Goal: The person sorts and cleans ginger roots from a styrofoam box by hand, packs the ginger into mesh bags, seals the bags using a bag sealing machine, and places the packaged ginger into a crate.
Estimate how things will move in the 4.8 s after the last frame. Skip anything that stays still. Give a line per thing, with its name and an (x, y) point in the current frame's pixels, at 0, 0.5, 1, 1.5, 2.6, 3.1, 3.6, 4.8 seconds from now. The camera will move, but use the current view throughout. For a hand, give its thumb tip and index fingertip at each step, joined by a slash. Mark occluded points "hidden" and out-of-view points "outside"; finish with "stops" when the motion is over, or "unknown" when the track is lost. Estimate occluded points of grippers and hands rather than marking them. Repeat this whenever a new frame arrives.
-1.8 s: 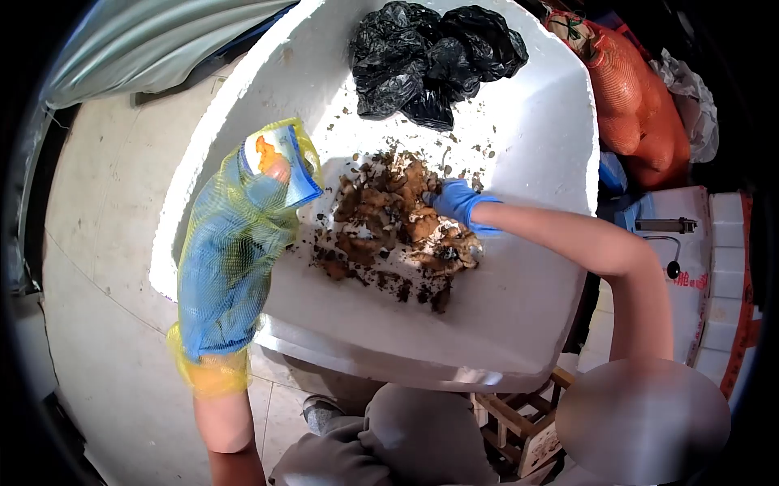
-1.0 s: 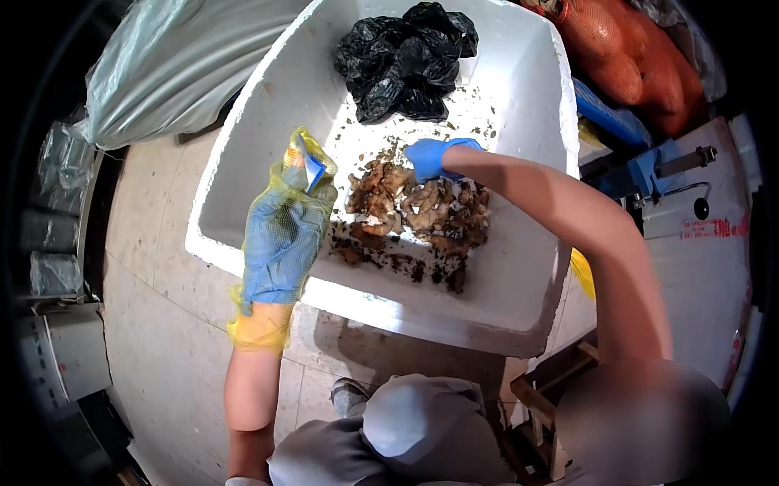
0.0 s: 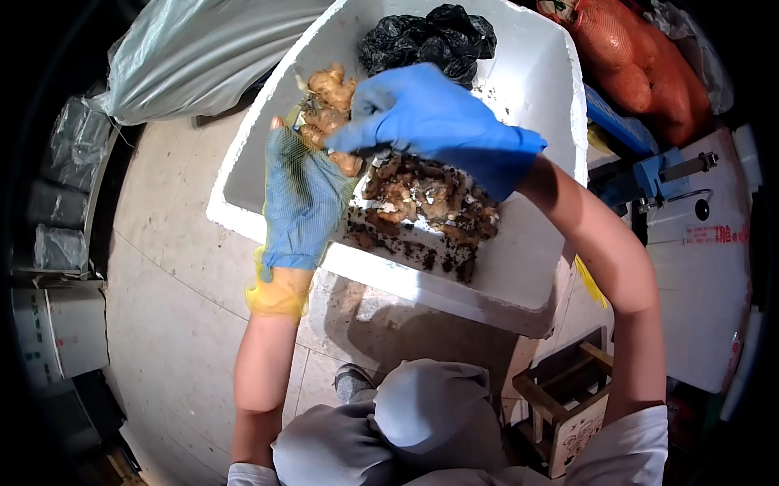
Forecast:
yellow mesh bag with label: (298, 207) (300, 201) (294, 206) (302, 219) (303, 211) (302, 217) stops
knobbly ginger root: (329, 112) (323, 121) (342, 126) (351, 156) (340, 128) (353, 129) (360, 164) (353, 152)
slender ginger root: hidden (434, 189) (449, 119) (311, 158) (306, 132) (310, 131) (320, 159) (311, 135)
short thick ginger root: hidden hidden hidden hidden hidden (417, 89) (293, 158) (288, 148)
left hand: (278, 125)/(326, 107) (263, 137)/(311, 108) (253, 134)/(326, 103) (270, 134)/(321, 120) (263, 137)/(324, 109) (270, 131)/(328, 111) (275, 140)/(308, 120) (273, 134)/(313, 106)
right hand: (353, 133)/(382, 128) (455, 201)/(441, 181) (459, 103)/(457, 102) (276, 92)/(280, 70) (438, 211)/(436, 208) (394, 87)/(414, 87) (293, 105)/(308, 75) (404, 114)/(394, 121)

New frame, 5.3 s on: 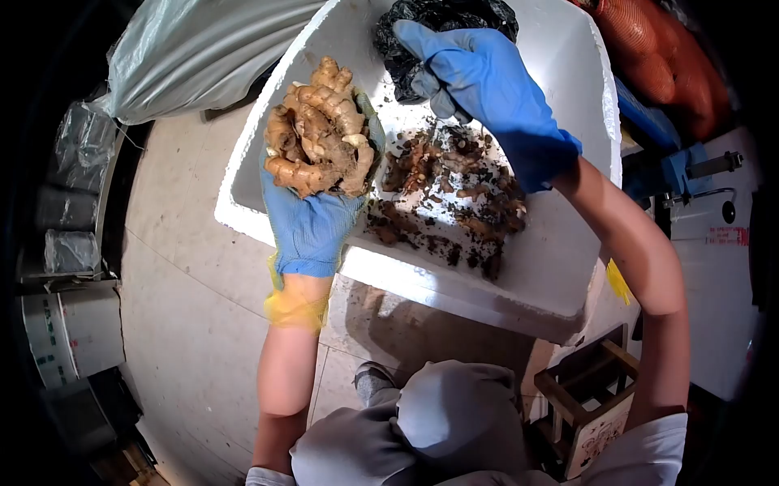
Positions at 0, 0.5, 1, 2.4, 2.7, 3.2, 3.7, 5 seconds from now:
yellow mesh bag with label: (307, 241) (308, 239) (311, 237) (297, 238) (291, 222) (258, 202) hidden hidden
large branched ginger root: (331, 152) (341, 157) (341, 162) (336, 199) (341, 194) (329, 167) hidden hidden
curved ginger root: hidden hidden (404, 104) (328, 95) (304, 112) (313, 99) hidden hidden
left hand: (276, 139)/(306, 104) (273, 145)/(307, 110) (280, 143)/(311, 110) (260, 166)/(274, 129) (231, 144)/(298, 110) (279, 98)/(325, 88) unknown
right hand: (398, 58)/(422, 101) (391, 176)/(384, 173) (400, 116)/(404, 107) (327, 131)/(337, 75) (311, 135)/(319, 70) outside unknown

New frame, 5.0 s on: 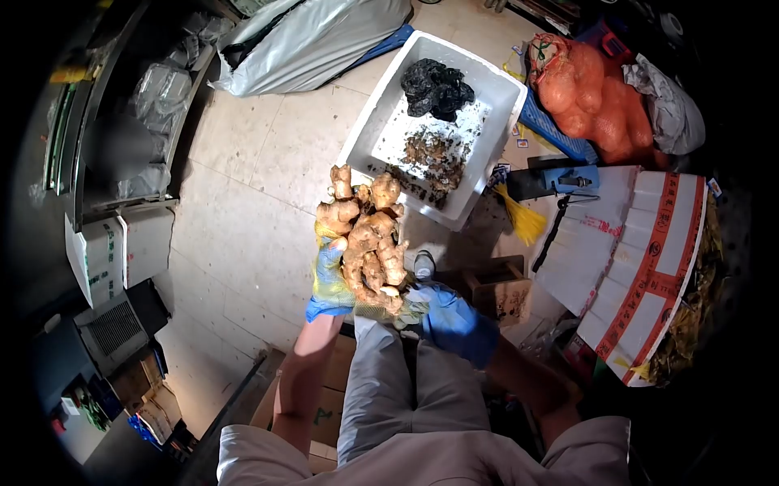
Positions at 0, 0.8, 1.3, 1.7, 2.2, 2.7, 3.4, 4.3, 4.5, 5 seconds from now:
yellow mesh bag with label: (359, 286) (374, 264) (403, 252) (403, 250) (396, 248) (392, 240) (393, 245) (377, 244) (373, 234) (363, 222)
left hand: (339, 242)/(356, 199) (374, 274)/(375, 245) (388, 279)/(395, 249) (366, 257)/(375, 241) (360, 260)/(357, 245) (362, 245)/(368, 236) (382, 250)/(374, 248) (349, 249)/(345, 247) (338, 250)/(343, 242) (356, 228)/(357, 229)
right hand: (422, 307)/(417, 292) (446, 258)/(438, 254) (456, 220)/(447, 217) (441, 225)/(433, 219) (430, 232)/(426, 224) (417, 228)/(418, 215) (408, 216)/(413, 228) (407, 220)/(407, 221) (399, 224)/(401, 220) (390, 210)/(389, 209)

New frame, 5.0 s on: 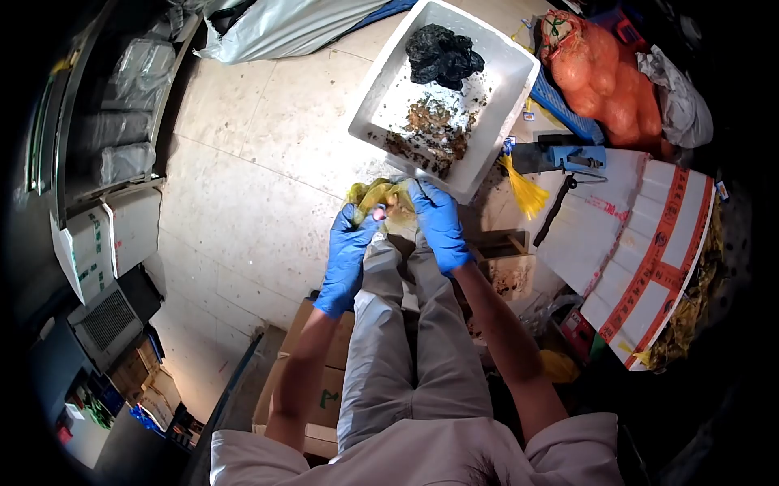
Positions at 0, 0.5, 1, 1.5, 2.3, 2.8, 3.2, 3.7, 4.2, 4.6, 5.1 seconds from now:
yellow mesh bag with label: (382, 202) (366, 196) (374, 200) (408, 201) (498, 245) (556, 211) (542, 220) (573, 204) (576, 194) (552, 182) (552, 167)
left hand: (377, 210)/(378, 211) (324, 218)/(319, 211) (327, 211)/(334, 207) (389, 244)/(343, 166) (477, 296)/(485, 277) (549, 286)/(564, 273) (554, 268)/(553, 227) (565, 210)/(567, 210) (572, 197)/(572, 194) (558, 185)/(557, 181) (565, 156)/(563, 154)
right hand: (411, 188)/(408, 186) (413, 184)/(410, 182) (406, 182)/(398, 179) (430, 205)/(421, 208) (520, 274)/(512, 273) (557, 230)/(533, 237) (543, 230)/(541, 224) (569, 214)/(565, 209) (571, 207)/(566, 201) (553, 188)/(550, 183) (556, 178)/(554, 173)

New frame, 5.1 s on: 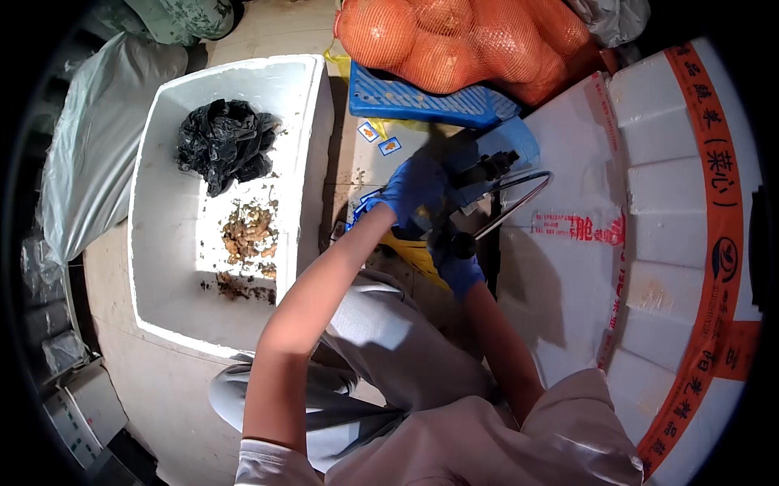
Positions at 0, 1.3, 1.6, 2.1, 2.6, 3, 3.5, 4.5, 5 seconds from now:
yellow mesh bag with label: (432, 216) (425, 217) (417, 231) (453, 275) (504, 400) (659, 477) hidden hidden hidden
bag sealer lever with black knob: (487, 228) (412, 259) (506, 214) (483, 230) stops
left hand: (442, 181)/(438, 180) (425, 187)/(427, 179) (435, 189)/(437, 189) (440, 264)/(445, 260) (519, 356)/(509, 252) outside/(631, 428) unknown
right hand: (453, 228)/(446, 220) (356, 266)/(359, 264) (448, 246)/(440, 230) (441, 292)/(462, 254) (557, 344)/(523, 325) unknown

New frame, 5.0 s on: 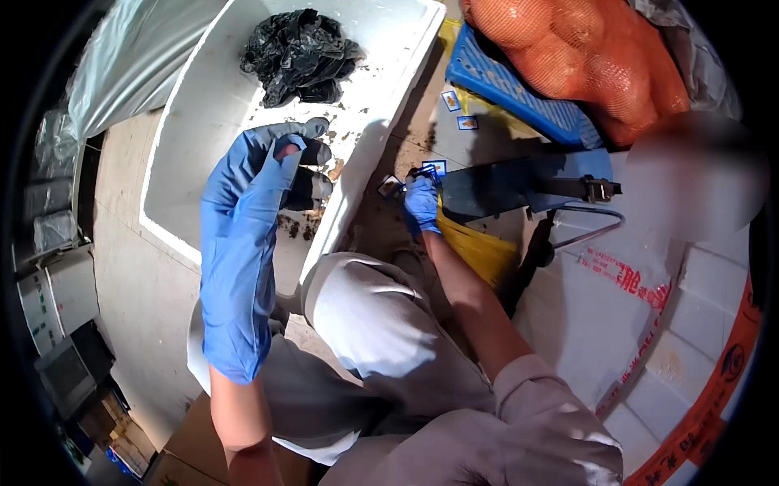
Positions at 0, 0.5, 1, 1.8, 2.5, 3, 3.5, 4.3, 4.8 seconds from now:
yellow mesh bag with label: hidden (436, 185) (193, 256) (153, 211) (118, 240) (177, 203) (150, 247) (157, 258) (174, 247)
left hand: (292, 153)/(299, 139) (313, 160)/(325, 161) (142, 199)/(160, 169) (144, 236)/(174, 226) (95, 234)/(102, 247) (154, 225)/(151, 234) (115, 251)/(121, 227) (122, 250)/(133, 234) (115, 254)/(113, 249)
right hand: (408, 182)/(413, 181) (441, 177)/(438, 170) (182, 293)/(199, 291) (125, 169)/(128, 168) (105, 229)/(111, 236) (183, 106)/(174, 126) (126, 196)/(129, 194) (148, 235)/(157, 229) (201, 207)/(213, 204)

